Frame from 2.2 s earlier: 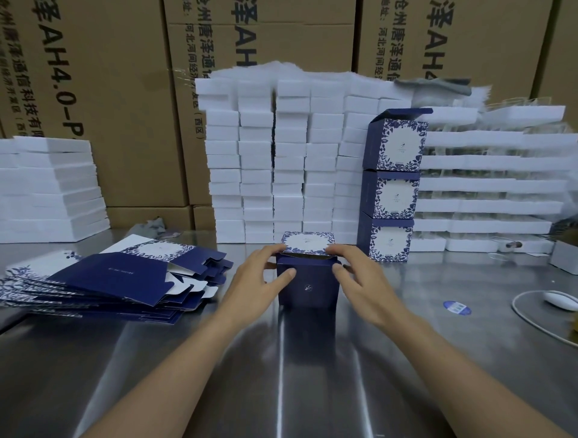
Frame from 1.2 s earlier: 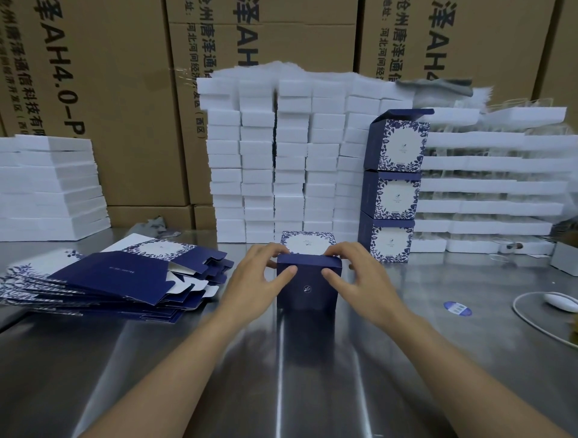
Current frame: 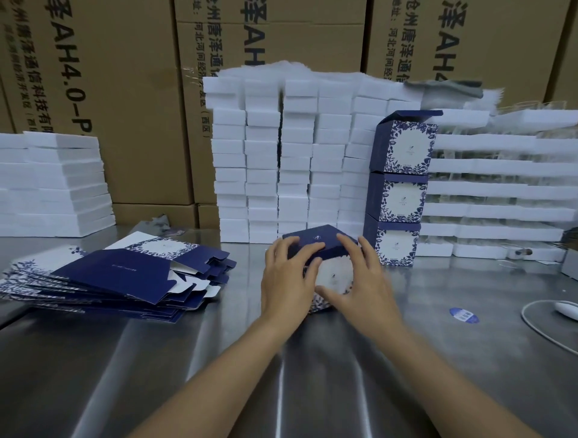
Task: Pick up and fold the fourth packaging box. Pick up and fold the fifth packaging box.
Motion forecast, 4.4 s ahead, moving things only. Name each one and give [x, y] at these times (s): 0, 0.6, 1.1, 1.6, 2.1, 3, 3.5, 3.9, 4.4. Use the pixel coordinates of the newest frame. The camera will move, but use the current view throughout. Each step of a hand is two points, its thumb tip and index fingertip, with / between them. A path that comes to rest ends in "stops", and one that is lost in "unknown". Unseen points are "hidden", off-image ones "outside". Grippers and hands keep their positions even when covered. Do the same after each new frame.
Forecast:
navy and white floral packaging box: [321, 266] [355, 227] [354, 227] [364, 236] stops
navy and white floral folding box blank: [142, 264] [142, 264] [142, 264] [142, 264] [137, 262] [202, 155] [287, 256] [302, 262] [291, 266]
left hand: [317, 257]/[321, 242] [335, 228]/[342, 220] [336, 237]/[338, 211] [207, 250]/[205, 234] [160, 277]/[142, 242] [197, 172]/[181, 155] [260, 255]/[261, 246] [279, 266]/[274, 242] [254, 252]/[257, 248]
right hand: [318, 287]/[339, 234] [339, 290]/[341, 292] [337, 294]/[343, 301] [343, 289]/[353, 307] [340, 303]/[346, 311] [348, 292]/[358, 307] [342, 300]/[342, 303] [318, 265]/[334, 239] [341, 287]/[320, 238]

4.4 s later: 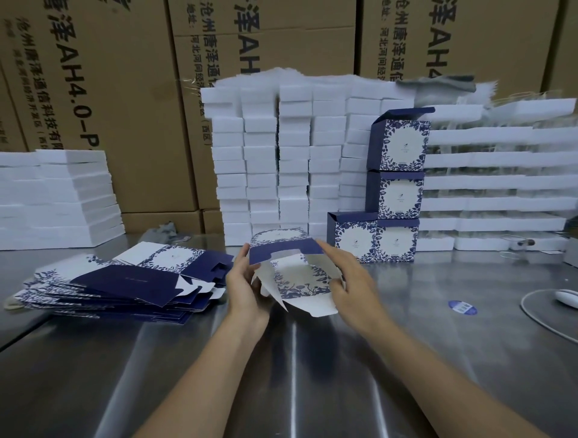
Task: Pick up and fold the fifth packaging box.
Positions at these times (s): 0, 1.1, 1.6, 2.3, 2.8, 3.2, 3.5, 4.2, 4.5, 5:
navy and white floral folding box blank: [291, 266] [297, 253] [301, 257] [309, 257] [290, 240] [301, 228] [303, 233] [292, 245] [300, 250] [291, 246]
left hand: [255, 255]/[258, 250] [271, 273]/[271, 252] [270, 268]/[271, 254] [256, 247]/[268, 259] [238, 242]/[251, 248] [248, 241]/[261, 257] [248, 243]/[263, 256] [243, 243]/[255, 248] [250, 244]/[261, 251] [234, 236]/[237, 235]
right hand: [339, 284]/[317, 239] [334, 244]/[339, 228] [335, 248]/[336, 246] [357, 233]/[344, 246] [349, 240]/[334, 257] [356, 235]/[340, 252] [353, 235]/[341, 248] [343, 242]/[331, 252] [354, 244]/[351, 248] [346, 236]/[343, 239]

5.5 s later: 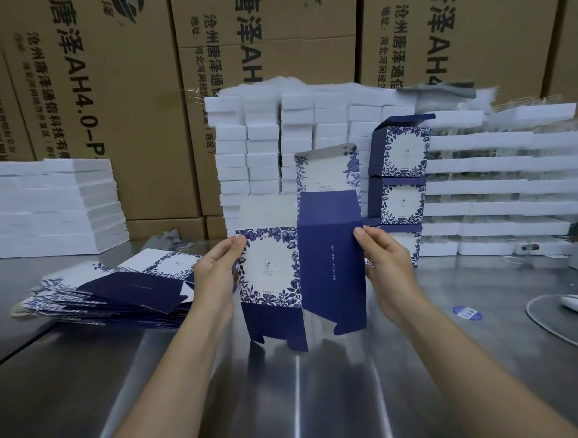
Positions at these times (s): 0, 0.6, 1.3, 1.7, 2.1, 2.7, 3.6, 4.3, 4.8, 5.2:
navy and white floral folding box blank: [299, 257] [287, 255] [301, 238] [306, 236] [298, 223] [304, 226] [288, 230] [296, 262] [298, 258] [302, 256]
left hand: [242, 238]/[246, 239] [228, 232]/[227, 230] [240, 240]/[246, 239] [244, 241]/[249, 240] [244, 246]/[244, 244] [247, 244]/[253, 245] [230, 239]/[235, 241] [240, 252]/[244, 254] [246, 235]/[253, 235] [286, 264]/[261, 222]
right hand: [357, 231]/[351, 231] [350, 235]/[344, 236] [364, 233]/[355, 233] [366, 236]/[360, 238] [361, 233]/[352, 233] [364, 238]/[358, 241] [352, 247]/[349, 256] [350, 244]/[340, 254] [345, 248]/[342, 247] [335, 256]/[330, 263]

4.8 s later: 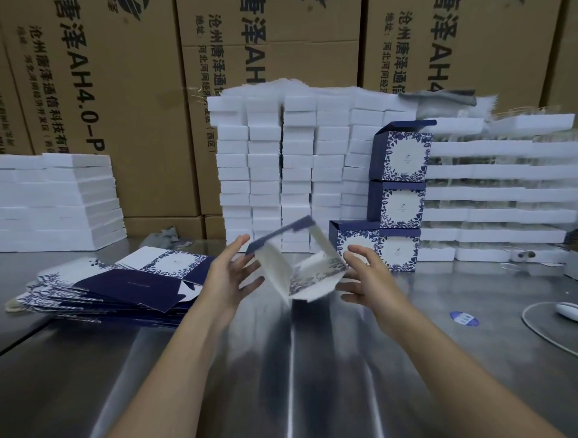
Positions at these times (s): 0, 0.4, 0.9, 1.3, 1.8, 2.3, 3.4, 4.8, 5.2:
navy and white floral folding box blank: [298, 259] [302, 257] [307, 264] [315, 280] [321, 285] [337, 238] [311, 228] [306, 234] [306, 228]
left hand: [247, 236]/[254, 235] [286, 265]/[262, 222] [261, 275]/[284, 250] [283, 285]/[311, 253] [287, 260]/[294, 231] [318, 290]/[318, 285] [308, 267]/[314, 280] [287, 276]/[292, 292] [282, 270]/[286, 288]
right hand: [345, 251]/[342, 250] [335, 258]/[329, 265] [345, 276]/[330, 255] [328, 273]/[341, 265] [345, 286]/[364, 303] [336, 259]/[335, 277] [317, 272]/[313, 281] [329, 279]/[331, 290] [330, 277]/[332, 286]

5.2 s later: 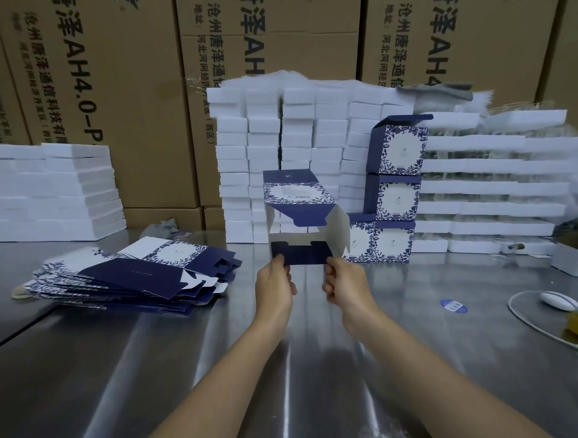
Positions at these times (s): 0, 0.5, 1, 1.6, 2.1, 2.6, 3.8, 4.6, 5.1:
navy and white floral folding box blank: [304, 219] [287, 235] [306, 236] [330, 219] [325, 219] [318, 219] [311, 269] [269, 230] [297, 227]
left hand: [281, 259]/[285, 276] [285, 267]/[291, 288] [300, 268]/[295, 295] [305, 264]/[309, 277] [304, 261]/[298, 275] [301, 258]/[295, 274] [291, 253]/[285, 239] [277, 263]/[275, 263] [296, 265]/[301, 283]
right hand: [327, 266]/[329, 274] [311, 257]/[320, 275] [324, 247]/[335, 280] [310, 261]/[312, 281] [325, 259]/[329, 274] [333, 260]/[339, 272] [339, 240]/[355, 278] [296, 261]/[305, 275] [310, 271]/[306, 282]

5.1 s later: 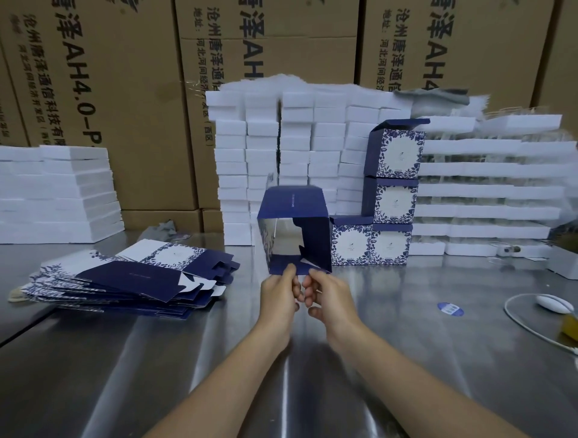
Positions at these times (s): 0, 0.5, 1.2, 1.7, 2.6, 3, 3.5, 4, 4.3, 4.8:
navy and white floral folding box blank: [294, 230] [292, 244] [301, 239] [309, 257] [294, 257] [305, 251] [284, 254] [309, 247] [310, 241] [307, 242]
left hand: [294, 268]/[299, 287] [279, 277]/[284, 292] [287, 270]/[287, 284] [264, 267]/[262, 232] [273, 285]/[270, 241] [299, 285]/[286, 236] [285, 266]/[256, 246] [293, 273]/[298, 288] [293, 271]/[296, 286] [289, 273]/[290, 286]
right hand: [308, 275]/[303, 286] [315, 282]/[314, 294] [309, 267]/[307, 286] [335, 262]/[345, 280] [328, 273]/[318, 251] [309, 279]/[327, 252] [299, 271]/[312, 277] [320, 269]/[315, 283] [306, 278]/[302, 290] [318, 276]/[320, 284]

